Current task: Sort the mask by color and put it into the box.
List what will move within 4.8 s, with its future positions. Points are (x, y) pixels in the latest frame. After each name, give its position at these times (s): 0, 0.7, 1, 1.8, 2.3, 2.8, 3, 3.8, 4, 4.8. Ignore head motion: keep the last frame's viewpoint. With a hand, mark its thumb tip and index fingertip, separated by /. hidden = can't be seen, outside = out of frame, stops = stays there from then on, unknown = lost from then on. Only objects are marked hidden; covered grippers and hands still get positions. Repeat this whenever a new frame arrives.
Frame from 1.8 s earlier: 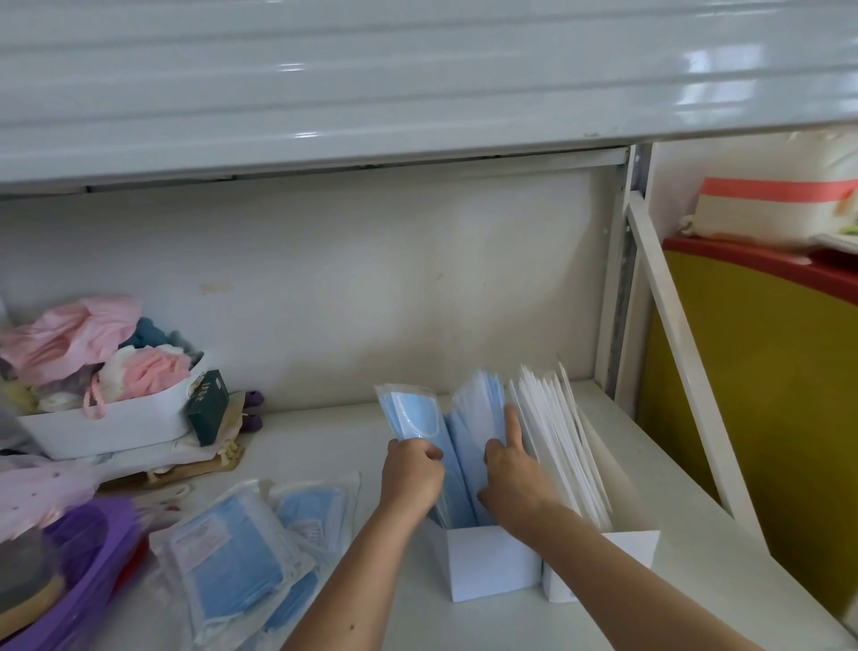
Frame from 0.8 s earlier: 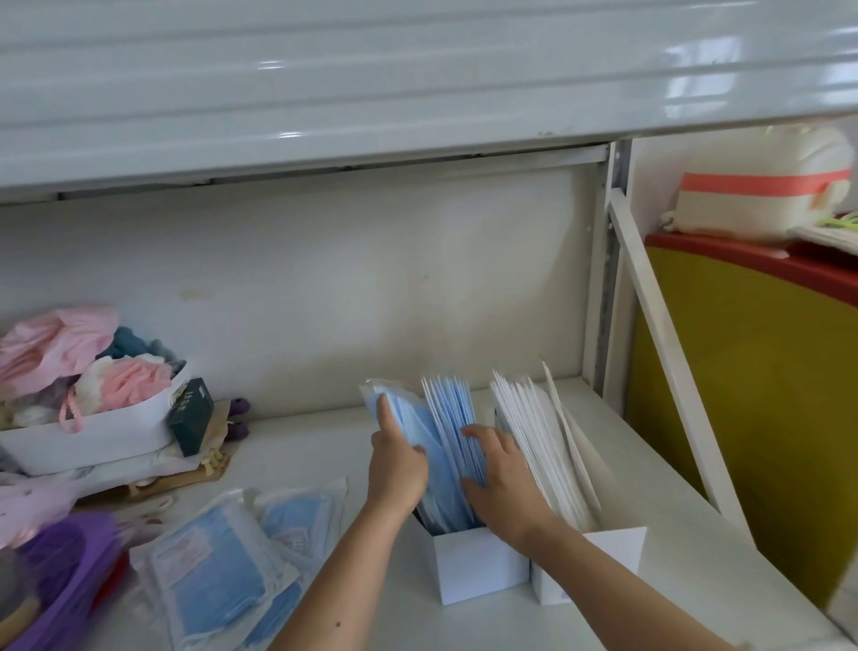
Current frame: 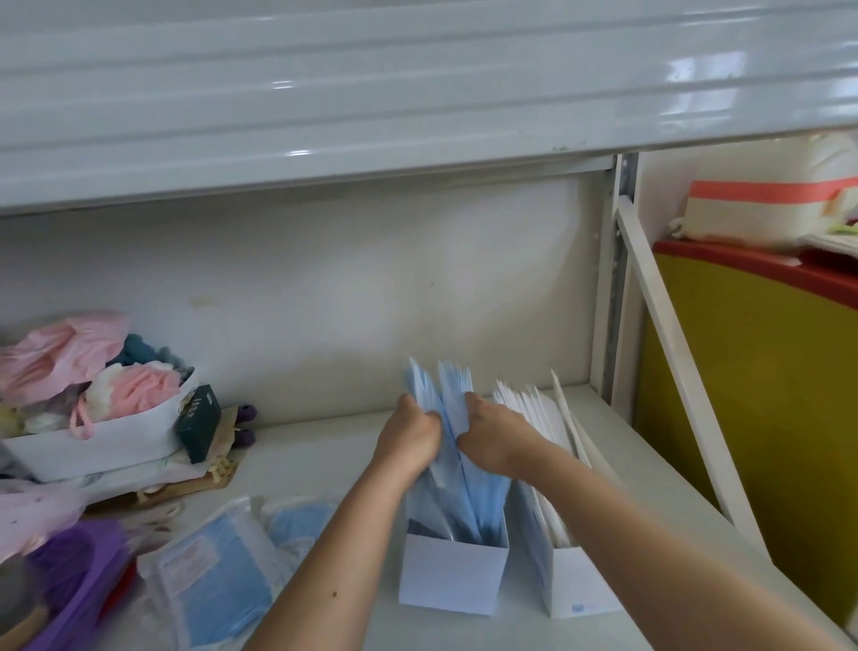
stack of blue masks: (453, 454) (445, 459) (435, 464) (434, 465) (429, 473) (436, 456) (433, 457) (441, 468) (440, 466) (444, 474)
bluish-white cardboard box: (453, 557) (443, 570) (434, 561) (433, 536) (431, 536) (448, 551) stops
left hand: (429, 415)/(427, 410) (424, 399)/(432, 422) (413, 400)/(427, 429) (427, 409)/(429, 440) (401, 442)/(422, 459) (420, 486)/(438, 470) (415, 498)/(437, 474) (428, 455)/(432, 432) (421, 461)/(425, 435) (436, 465)/(433, 453)
right hand: (468, 431)/(467, 409) (457, 431)/(448, 424) (456, 431)/(453, 435) (445, 438)/(462, 425) (420, 436)/(456, 425) (449, 486)/(448, 448) (419, 473)/(448, 443) (456, 496)/(452, 455) (450, 496)/(449, 448) (580, 440)/(575, 415)

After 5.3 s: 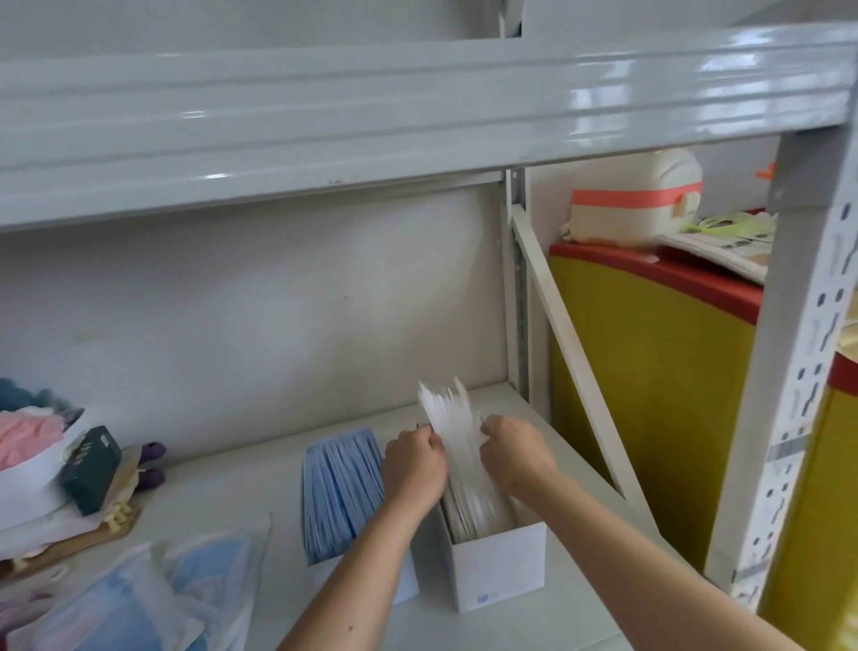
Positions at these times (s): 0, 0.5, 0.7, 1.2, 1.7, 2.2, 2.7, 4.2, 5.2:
stack of white masks: (465, 459) (466, 448) (469, 447) (485, 402) (482, 386) (509, 401) (506, 390) (447, 353) (412, 370)
left hand: (431, 430)/(440, 443) (448, 406)/(472, 431) (442, 418)/(453, 430) (424, 435)/(428, 429) (445, 390)/(453, 405) (485, 398)/(471, 381) (484, 420)/(464, 374) (445, 356)/(408, 295) (432, 390)/(392, 358)
right hand: (493, 440)/(484, 437) (440, 497)/(469, 451) (479, 481)/(489, 446) (500, 430)/(505, 390) (486, 413)/(488, 375) (497, 454)/(488, 414) (500, 408)/(509, 373) (445, 322)/(453, 293) (430, 388)/(446, 350)

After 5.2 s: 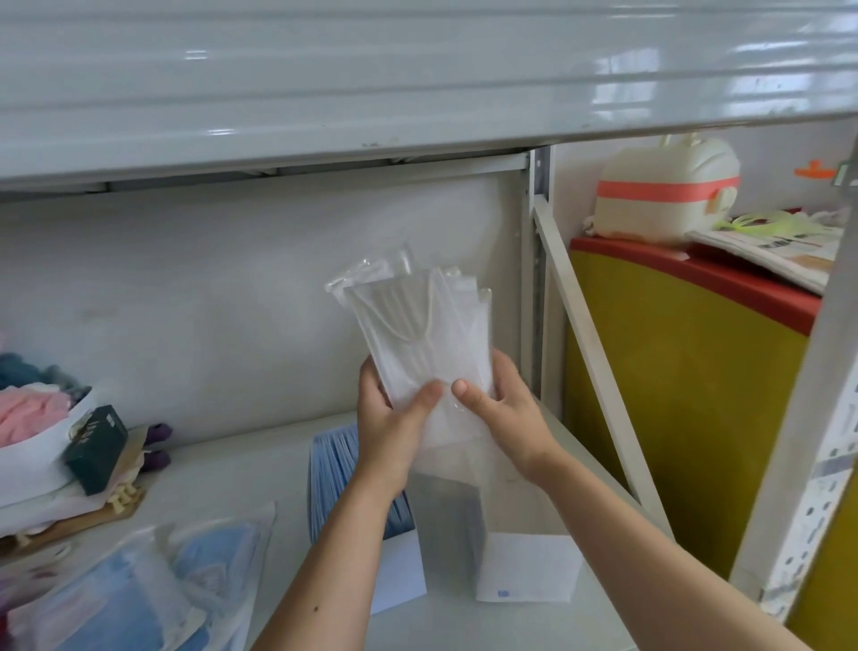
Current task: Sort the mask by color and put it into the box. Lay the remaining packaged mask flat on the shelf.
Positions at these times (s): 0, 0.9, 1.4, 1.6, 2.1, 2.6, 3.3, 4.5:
stack of white masks: (429, 362) (482, 399) (463, 396) (463, 403) (462, 403) (530, 440) (495, 469) (492, 463)
white cardboard box with blue logo: (526, 544) (526, 544) (526, 544) (526, 544) (526, 544) (528, 545) (525, 549) (514, 528)
left hand: (448, 385)/(407, 349) (476, 432)/(443, 362) (477, 402)/(445, 351) (475, 401)/(444, 354) (446, 380)/(453, 374) (479, 468)/(460, 444) (472, 460)/(464, 439) (283, 477)/(270, 460)
right hand: (447, 383)/(464, 343) (476, 419)/(486, 374) (462, 409)/(493, 345) (463, 406)/(498, 343) (467, 404)/(484, 368) (533, 427)/(549, 391) (496, 473)/(498, 414) (446, 420)/(453, 400)

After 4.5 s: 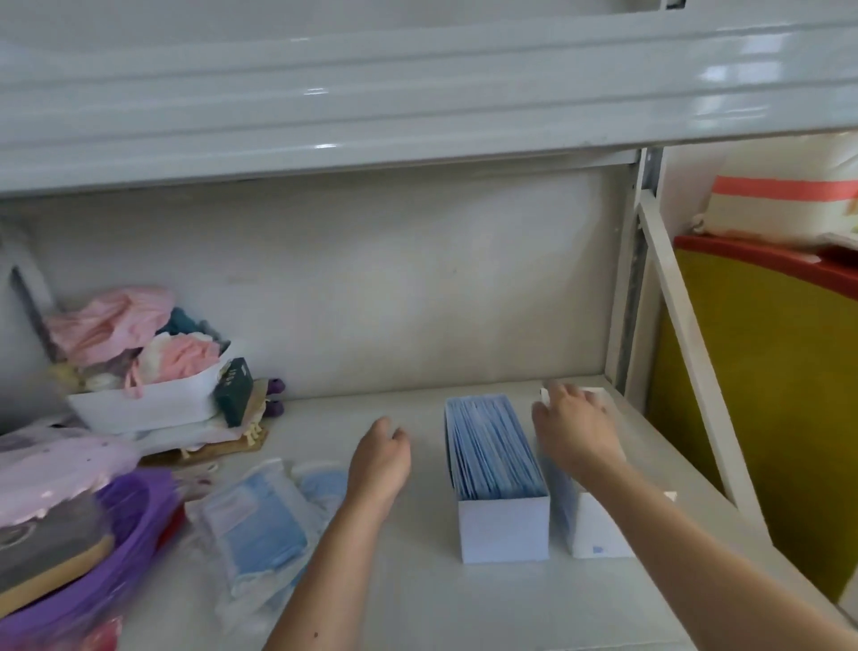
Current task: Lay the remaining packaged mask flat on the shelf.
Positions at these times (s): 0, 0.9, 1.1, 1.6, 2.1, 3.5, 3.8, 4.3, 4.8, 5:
blue mask packet with label: (257, 526) (285, 504) (303, 480) (362, 501) (385, 504) (393, 495) (391, 501) (396, 500) (397, 501) (401, 494)
blue mask packet: (322, 490) (322, 490) (322, 490) (293, 524) (337, 517) (333, 494) (333, 507) (341, 511) stops
blue mask packet: (321, 580) (321, 580) (321, 580) (321, 580) (321, 580) (321, 580) (321, 580) (280, 522) (281, 523) (285, 517)
left hand: (396, 430)/(381, 416) (259, 527)/(258, 492) (280, 497)/(282, 468) (270, 532)/(263, 532) (324, 503)/(337, 492) (319, 493)/(324, 510) (311, 498)/(311, 503) (322, 504)/(301, 496) (321, 510)/(308, 505) (324, 510)/(307, 507)
right hand: (544, 399)/(548, 382) (313, 529)/(332, 515) (340, 517)/(345, 477) (393, 536)/(381, 509) (411, 560)/(400, 519) (356, 556)/(382, 508) (361, 556)/(382, 513) (374, 556)/(391, 513) (378, 557)/(389, 514) (384, 549)/(395, 510)

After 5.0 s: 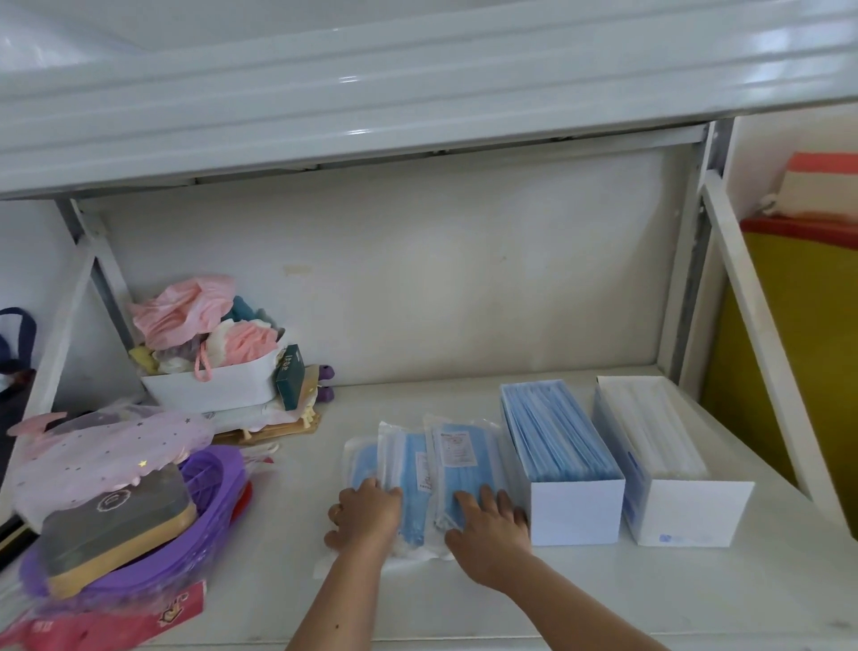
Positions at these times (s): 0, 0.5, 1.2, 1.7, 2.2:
stack of white masks: (653, 430) (653, 430) (655, 428) (622, 425) (625, 429)
white cardboard box with blue logo: (680, 493) (680, 493) (676, 492) (639, 488) (647, 493)
left hand: (390, 486)/(372, 483) (417, 440)/(386, 428) (538, 455)/(551, 448) (498, 452)/(524, 445) (510, 446)/(535, 445)
right hand: (451, 525)/(457, 490) (470, 481)/(470, 446) (744, 469)/(726, 452) (701, 459)/(678, 443) (709, 457)/(688, 444)

